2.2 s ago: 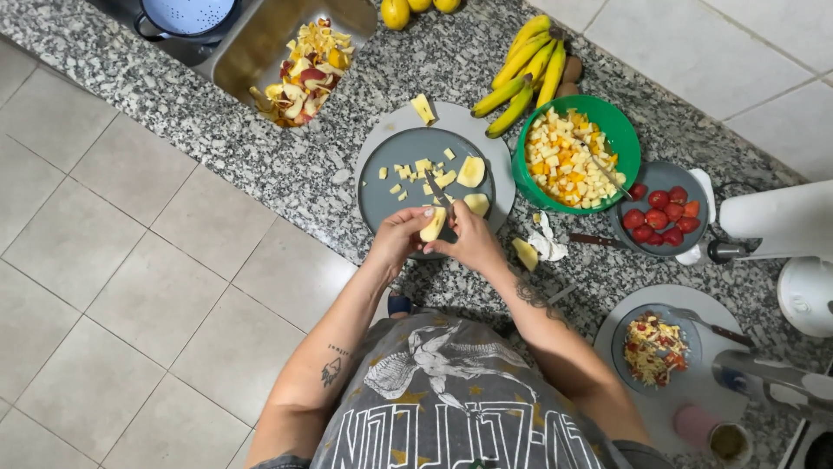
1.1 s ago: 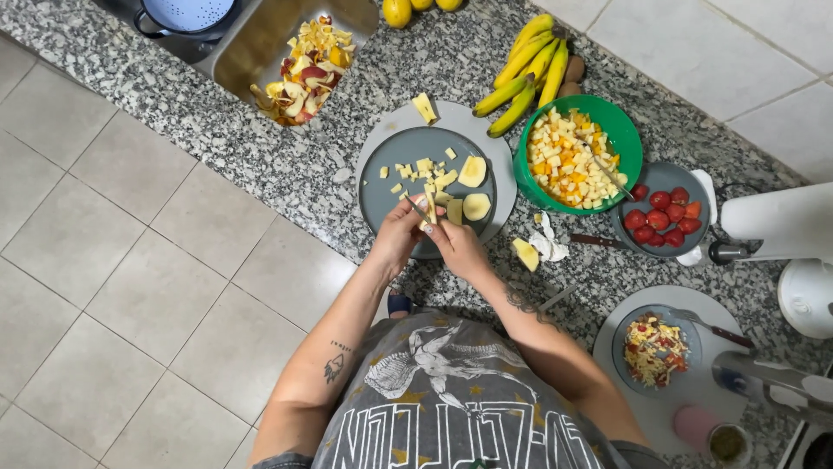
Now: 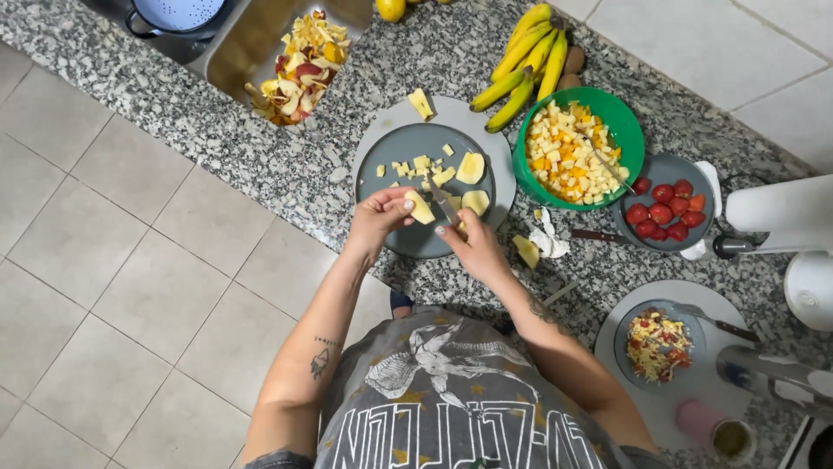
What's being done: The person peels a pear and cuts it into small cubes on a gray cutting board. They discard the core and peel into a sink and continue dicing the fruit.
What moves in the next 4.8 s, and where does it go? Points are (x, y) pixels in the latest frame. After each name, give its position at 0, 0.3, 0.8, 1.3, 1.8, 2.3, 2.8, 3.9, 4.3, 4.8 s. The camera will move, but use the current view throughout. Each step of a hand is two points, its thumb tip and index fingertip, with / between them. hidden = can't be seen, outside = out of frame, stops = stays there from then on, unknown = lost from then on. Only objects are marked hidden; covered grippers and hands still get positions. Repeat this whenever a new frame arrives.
small kitchen knife: (445, 206) (448, 197) (415, 219) (406, 217) (409, 224) (401, 219) (411, 230) (417, 220) stops
peeled pear wedge: (419, 207) (401, 206) (397, 216) (398, 213) (397, 214) (397, 213) (397, 215) stops
left hand: (411, 201)/(410, 187) (407, 210)/(403, 196) (398, 227)/(387, 208) (400, 225)/(388, 208) (398, 226)/(386, 208) (393, 227)/(386, 214) (393, 226)/(385, 215) (403, 224)/(395, 209) (402, 224)/(394, 210) (398, 229)/(390, 216)
right hand: (439, 226)/(453, 231) (447, 223)/(454, 221) (433, 250)/(422, 229) (423, 244)/(409, 221) (430, 257)/(416, 234) (420, 251)/(407, 226) (430, 262)/(417, 238) (434, 252)/(423, 227) (431, 253)/(421, 229) (429, 255)/(418, 233)

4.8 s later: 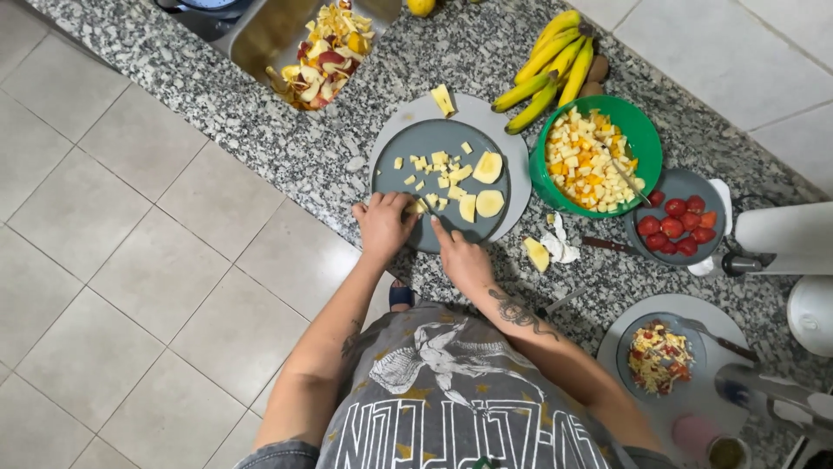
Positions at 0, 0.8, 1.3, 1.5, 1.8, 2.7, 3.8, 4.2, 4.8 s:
small kitchen knife: (431, 211) (423, 213) (426, 214) (433, 215) (420, 209) (464, 212) (440, 204) (425, 204) (422, 201)
angular peeled pear slice: (467, 208) (467, 208) (467, 208) (467, 208) (467, 208) (467, 208) (415, 201) stops
left hand: (416, 216)/(409, 203) (409, 216)/(403, 206) (415, 215)/(407, 204) (409, 210)/(400, 200) (407, 211)/(400, 200) (436, 199)/(439, 198) (410, 218)/(405, 195) (417, 213)/(407, 194) (415, 213)/(406, 195)
right hand: (445, 244)/(436, 221) (441, 246)/(430, 222) (444, 246)/(434, 222) (451, 247)/(440, 223) (439, 243)/(427, 218) (481, 236)/(471, 220) (459, 234)/(447, 213) (444, 237)/(432, 210) (441, 238)/(428, 212)

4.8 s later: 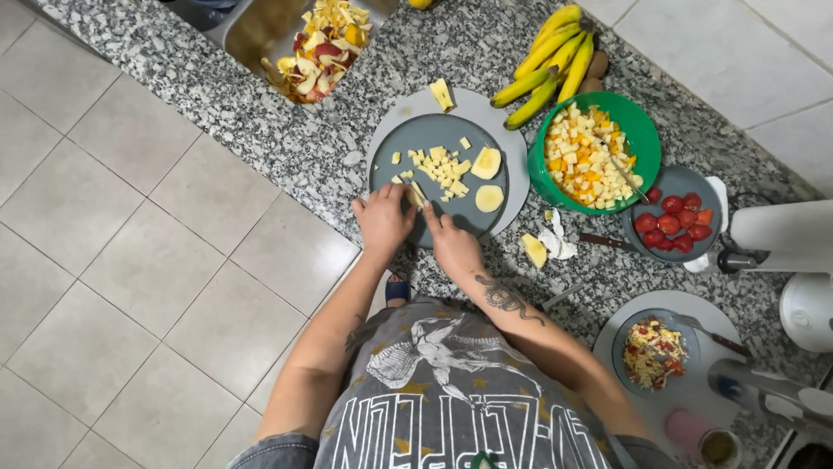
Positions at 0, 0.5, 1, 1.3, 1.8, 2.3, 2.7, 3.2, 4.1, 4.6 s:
small kitchen knife: (422, 199) (426, 206) (417, 205) (438, 224) (435, 202) (428, 201) (423, 203) (424, 207) (415, 202) (446, 199)
left hand: (415, 211)/(406, 193) (411, 212)/(405, 196) (410, 212)/(403, 196) (409, 208)/(417, 187) (416, 208)/(409, 193) (415, 208)/(408, 192) (413, 209)/(406, 194) (406, 210)/(402, 196) (405, 206)/(400, 195) (418, 189)/(420, 173)
right hand: (440, 236)/(428, 210) (446, 244)/(436, 218) (439, 239)/(425, 214) (460, 258)/(448, 232) (452, 240)/(443, 211) (444, 240)/(433, 212) (438, 239)/(429, 211) (439, 239)/(429, 213) (430, 238)/(420, 214) (458, 226)/(448, 203)

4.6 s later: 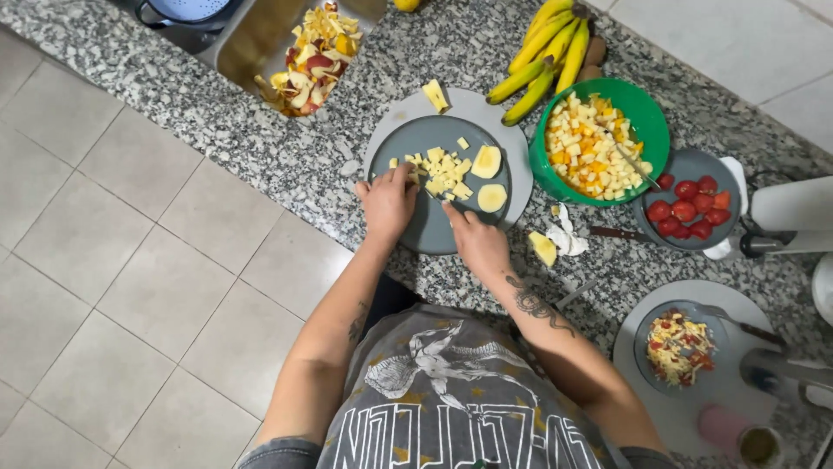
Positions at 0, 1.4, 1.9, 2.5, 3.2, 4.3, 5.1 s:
small kitchen knife: (444, 201) (441, 214) (441, 216) (426, 211) (434, 220) (467, 229) (434, 208)
round peeled pear slice: (492, 197) (425, 212) (426, 210) (425, 210) (425, 212) (430, 213) (416, 209)
left hand: (415, 192)/(415, 176) (429, 226)/(420, 205) (429, 225)/(418, 207) (423, 229)/(413, 211) (416, 226)/(408, 214) (425, 224)/(433, 214) (423, 228)/(412, 198)
right hand: (459, 227)/(447, 204) (462, 246)/(449, 220) (458, 250)/(445, 226) (449, 247)/(434, 221) (460, 259)/(445, 235) (490, 265)/(479, 243) (452, 243)/(441, 217)

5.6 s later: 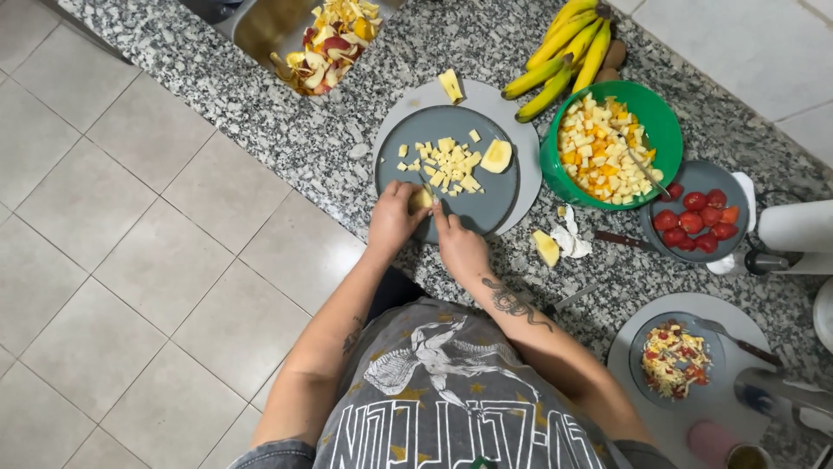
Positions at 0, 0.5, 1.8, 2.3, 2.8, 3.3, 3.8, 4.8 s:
small kitchen knife: (431, 193) (439, 200) (424, 198) (435, 215) (420, 198) (416, 199) (443, 203) (554, 204)
left hand: (430, 212)/(420, 190) (428, 212)/(418, 190) (421, 213)/(414, 194) (420, 209)/(410, 192) (415, 209)/(407, 194) (413, 209)/(407, 196) (416, 202)/(412, 183) (508, 179)/(505, 156)
right hand: (447, 235)/(438, 206) (454, 241)/(447, 215) (438, 232)/(430, 207) (451, 252)/(441, 225) (436, 235)/(426, 207) (434, 230)/(421, 207) (462, 235)/(451, 209) (562, 236)/(559, 226)

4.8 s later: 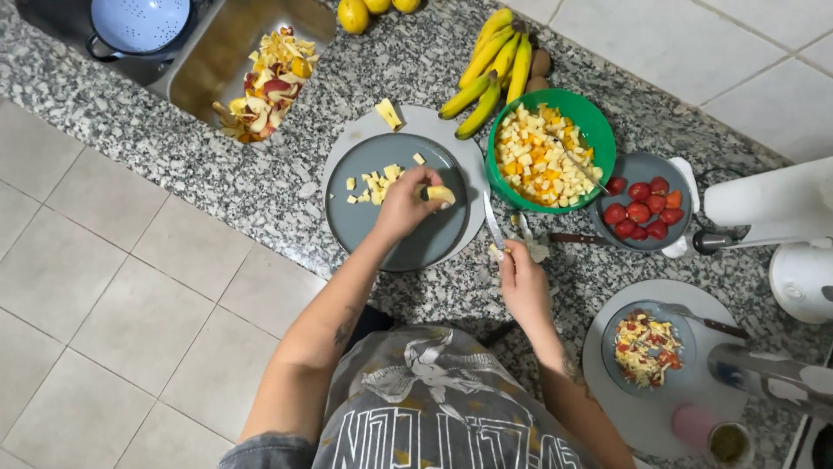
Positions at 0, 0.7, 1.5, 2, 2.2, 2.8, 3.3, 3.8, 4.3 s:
small kitchen knife: (493, 224) (418, 222) (445, 208) (452, 191) (423, 196) (421, 201) (417, 200) (399, 204) (378, 217)
thick peeled pear piece: (440, 195) (408, 240) (369, 197) (365, 178) (408, 216) (413, 226) (419, 228) (410, 222) (392, 218)
left hand: (447, 204)/(440, 183) (411, 246)/(413, 228) (363, 169)/(365, 179) (353, 173)/(352, 153) (387, 204)/(405, 188) (406, 236)/(418, 202) (414, 235)/(419, 203) (412, 226)/(414, 195) (369, 216)/(384, 207)
right hand: (504, 255)/(502, 244) (419, 246)/(442, 243) (441, 223)/(457, 228) (439, 225)/(452, 225) (408, 234)/(431, 222) (396, 265)/(445, 224) (409, 239)/(443, 225) (413, 234)/(435, 236) (383, 233)/(400, 254)

